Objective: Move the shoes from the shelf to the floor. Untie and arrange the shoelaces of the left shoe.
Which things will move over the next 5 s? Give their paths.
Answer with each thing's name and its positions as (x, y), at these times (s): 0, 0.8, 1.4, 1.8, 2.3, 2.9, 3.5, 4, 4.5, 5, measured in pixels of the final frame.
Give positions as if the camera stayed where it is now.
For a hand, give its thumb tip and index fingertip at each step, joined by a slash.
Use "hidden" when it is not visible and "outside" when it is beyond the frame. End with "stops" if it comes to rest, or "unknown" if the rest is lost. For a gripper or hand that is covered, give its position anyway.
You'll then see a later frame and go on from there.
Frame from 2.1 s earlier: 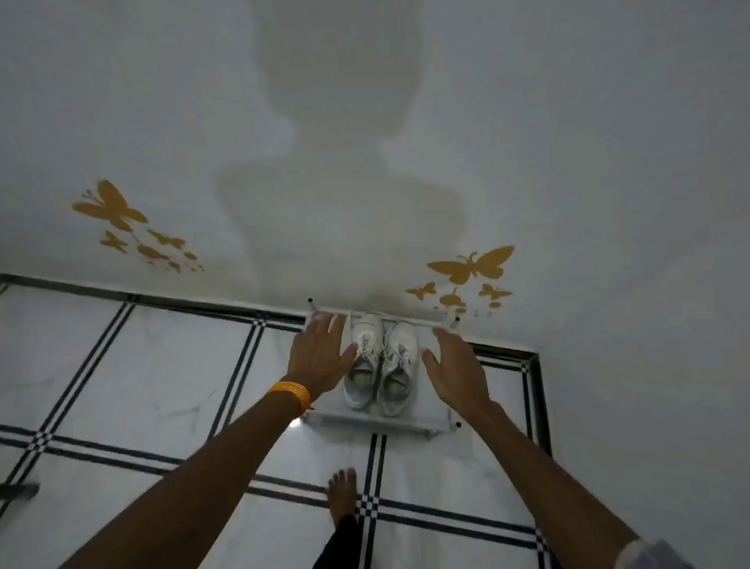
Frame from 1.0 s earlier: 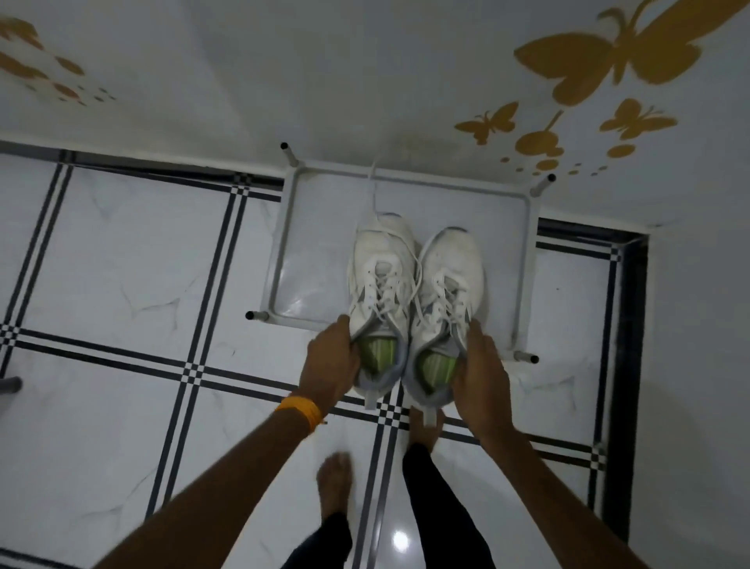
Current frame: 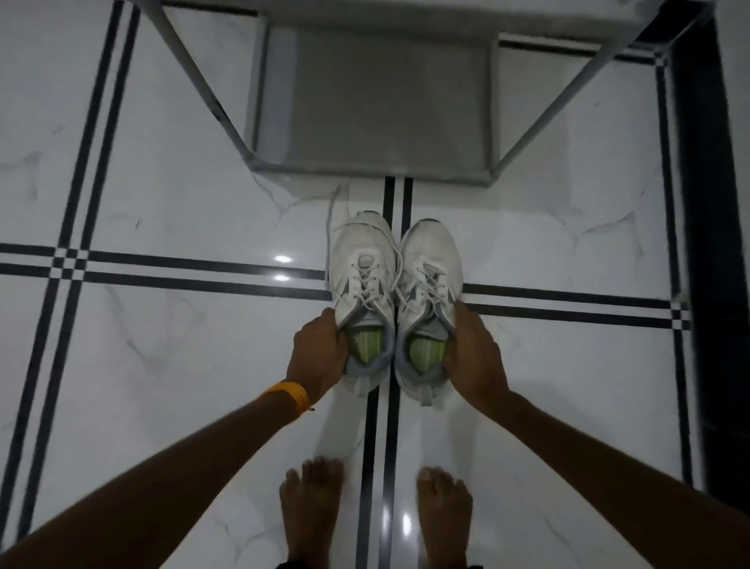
white sneaker with green insole: (364, 299) (366, 313) (372, 323) (374, 341) (374, 337) (374, 339) (375, 337) (376, 336) (375, 339) (376, 320)
left hand: (342, 322)/(339, 326) (348, 284)/(359, 284) (340, 282)/(351, 282) (409, 248)/(413, 253) (392, 277)/(383, 273) (403, 289)/(401, 280) (396, 297)/(393, 270) (389, 267)/(392, 283) (382, 257)/(386, 274) (302, 267)/(318, 247)
right hand: (448, 343)/(455, 302) (376, 290)/(374, 307) (403, 291)/(399, 301) (365, 300)/(360, 314) (397, 256)/(386, 268) (393, 249)/(390, 266) (393, 243)/(389, 257) (402, 248)/(409, 241) (394, 273)/(393, 273) (492, 270)/(478, 264)

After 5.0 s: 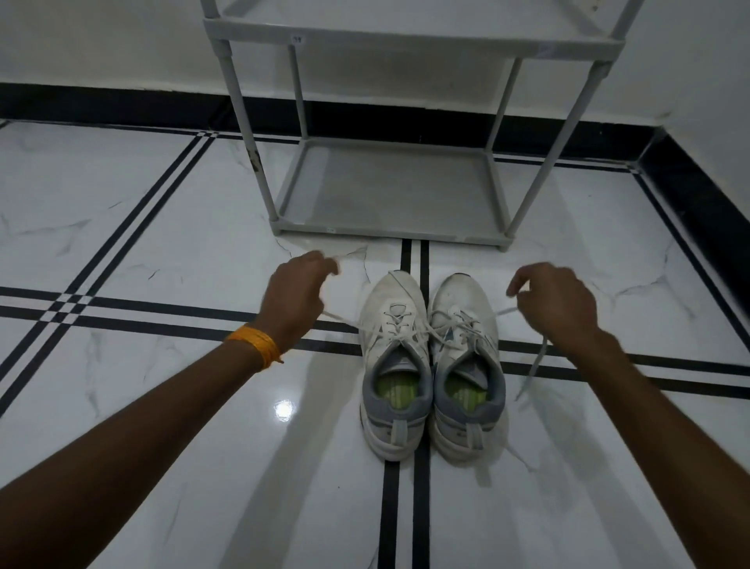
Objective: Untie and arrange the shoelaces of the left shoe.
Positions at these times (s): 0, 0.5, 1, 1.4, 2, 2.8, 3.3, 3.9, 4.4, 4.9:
left hand: (313, 295)/(332, 274) (387, 330)/(386, 328) (381, 330)/(381, 329) (352, 342)/(360, 342) (375, 312)/(380, 332) (403, 309)/(405, 310) (407, 325)/(409, 311) (404, 313)/(395, 310) (405, 308)/(392, 312) (398, 312)/(392, 318)
right hand: (528, 294)/(511, 292) (419, 340)/(410, 338) (418, 325)/(413, 327) (438, 343)/(430, 346) (425, 314)/(415, 330) (412, 316)/(405, 307) (408, 319)/(404, 319) (410, 318)/(402, 304) (415, 326)/(408, 326) (401, 331)/(408, 320)

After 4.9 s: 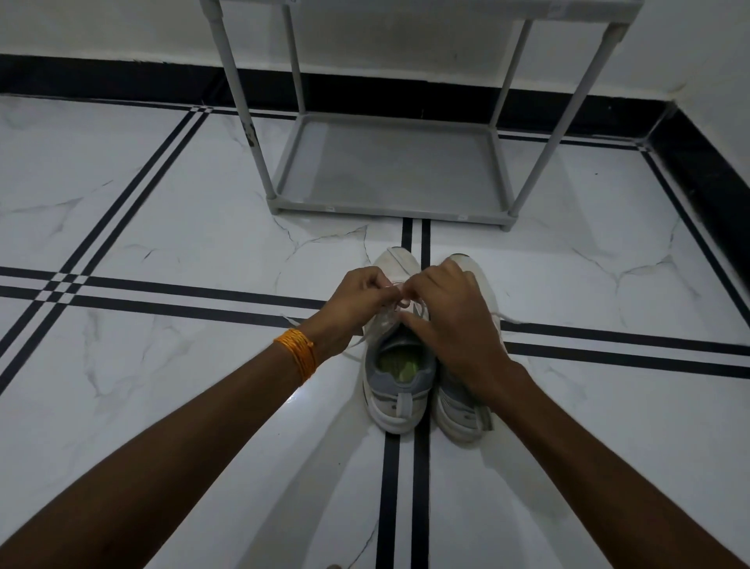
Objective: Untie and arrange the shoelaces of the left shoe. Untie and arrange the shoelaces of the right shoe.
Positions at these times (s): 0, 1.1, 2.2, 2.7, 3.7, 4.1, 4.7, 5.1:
white sneaker with green insole: (398, 338) (395, 335) (399, 343) (399, 341) (389, 345) (373, 339) (369, 328) (369, 328)
left hand: (399, 290)/(393, 296) (349, 274)/(349, 288) (337, 278)/(325, 271) (399, 326)/(397, 314) (390, 305)/(373, 324) (358, 300)/(350, 318) (463, 324)/(450, 347) (445, 307)/(455, 307)
right hand: (402, 309)/(409, 298) (454, 290)/(457, 304) (466, 294)/(471, 288) (420, 332)/(415, 323) (419, 323)/(411, 332) (407, 319)/(401, 330) (475, 330)/(481, 337) (493, 312)/(483, 325)

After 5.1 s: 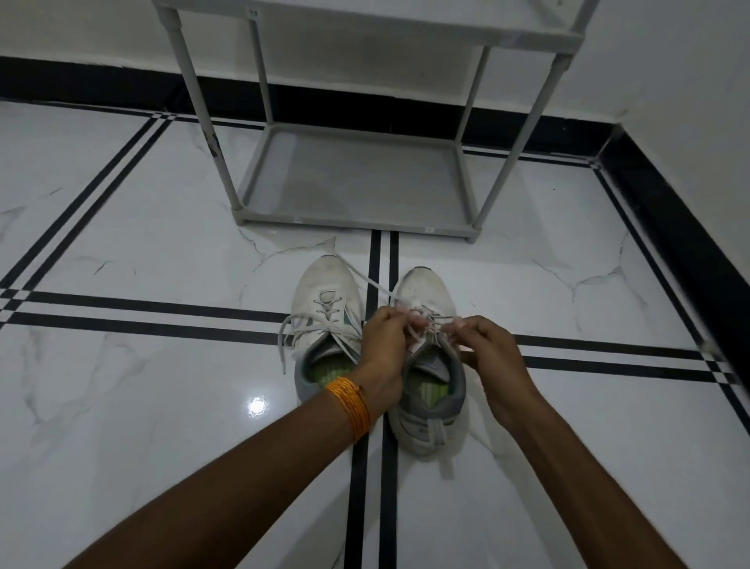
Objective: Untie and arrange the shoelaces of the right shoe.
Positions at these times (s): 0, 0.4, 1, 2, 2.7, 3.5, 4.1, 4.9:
left hand: (410, 319)/(420, 319) (374, 316)/(380, 310) (408, 267)/(419, 279) (456, 270)/(444, 280) (455, 272)/(442, 261) (444, 240)/(444, 266) (410, 259)/(400, 298) (323, 273)/(320, 285)
right hand: (457, 323)/(447, 336) (470, 329)/(480, 339) (429, 309)/(420, 311) (469, 236)/(443, 248) (446, 262)/(443, 267) (433, 264)/(440, 269) (517, 289)/(515, 300) (468, 327)/(505, 342)

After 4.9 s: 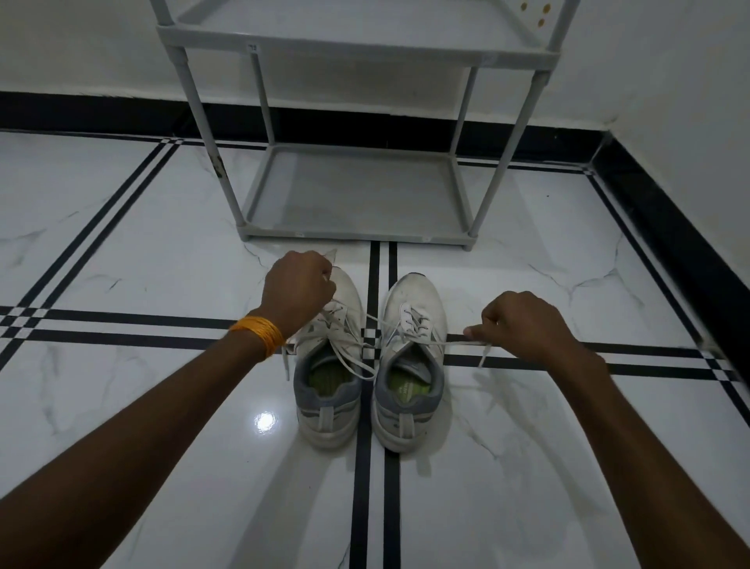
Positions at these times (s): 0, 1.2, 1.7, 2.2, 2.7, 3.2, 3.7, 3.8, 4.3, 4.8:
left hand: (324, 282)/(321, 293) (384, 338)/(385, 338) (381, 339)/(378, 337) (409, 285)/(414, 300) (414, 295)/(420, 302) (425, 307)/(419, 301) (425, 304)/(409, 310) (422, 307)/(406, 312) (426, 311)/(424, 307) (417, 307)/(414, 326)
right hand: (464, 330)/(500, 342) (472, 353)/(461, 352) (462, 349)/(456, 360) (440, 297)/(427, 291) (433, 306)/(422, 296) (431, 316)/(415, 303) (426, 317)/(427, 299) (426, 316)/(420, 307) (429, 324)/(426, 320) (441, 297)/(440, 297)

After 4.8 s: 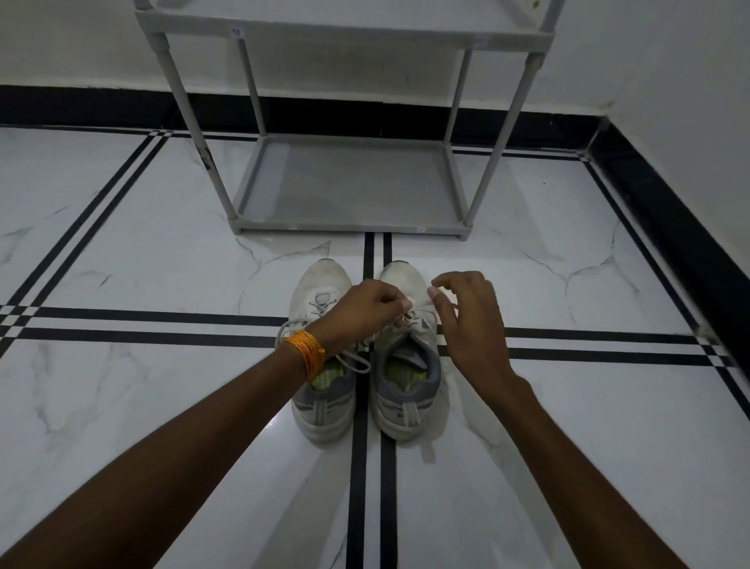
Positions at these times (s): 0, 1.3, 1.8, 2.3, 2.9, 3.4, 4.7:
left hand: (411, 299)/(408, 318) (354, 278)/(362, 271) (346, 296)/(363, 280) (344, 290)/(358, 282) (400, 308)/(400, 302) (390, 289)/(387, 295) (402, 329)/(401, 315)
right hand: (434, 288)/(433, 289) (455, 309)/(442, 313) (455, 320)/(470, 325) (457, 325)/(472, 329) (431, 308)/(439, 319) (438, 314)/(434, 330) (434, 353)/(441, 352)

